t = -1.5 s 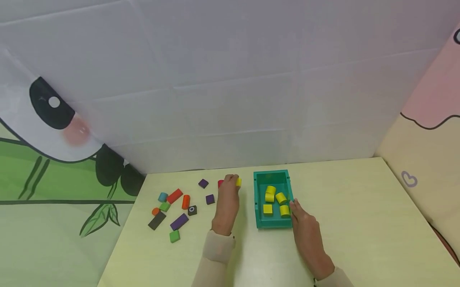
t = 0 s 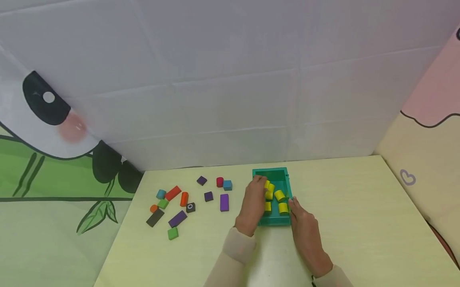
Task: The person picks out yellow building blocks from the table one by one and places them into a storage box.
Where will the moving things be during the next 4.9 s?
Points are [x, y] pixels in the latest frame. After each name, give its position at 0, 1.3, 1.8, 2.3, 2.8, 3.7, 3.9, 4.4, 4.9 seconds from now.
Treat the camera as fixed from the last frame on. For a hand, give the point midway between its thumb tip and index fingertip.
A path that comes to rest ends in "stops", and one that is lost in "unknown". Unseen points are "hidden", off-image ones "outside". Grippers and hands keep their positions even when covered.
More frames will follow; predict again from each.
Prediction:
yellow building block: [267, 184] [277, 184] [279, 183] stops
left hand: [260, 184] [271, 182] [272, 182] [271, 182] [272, 184] stops

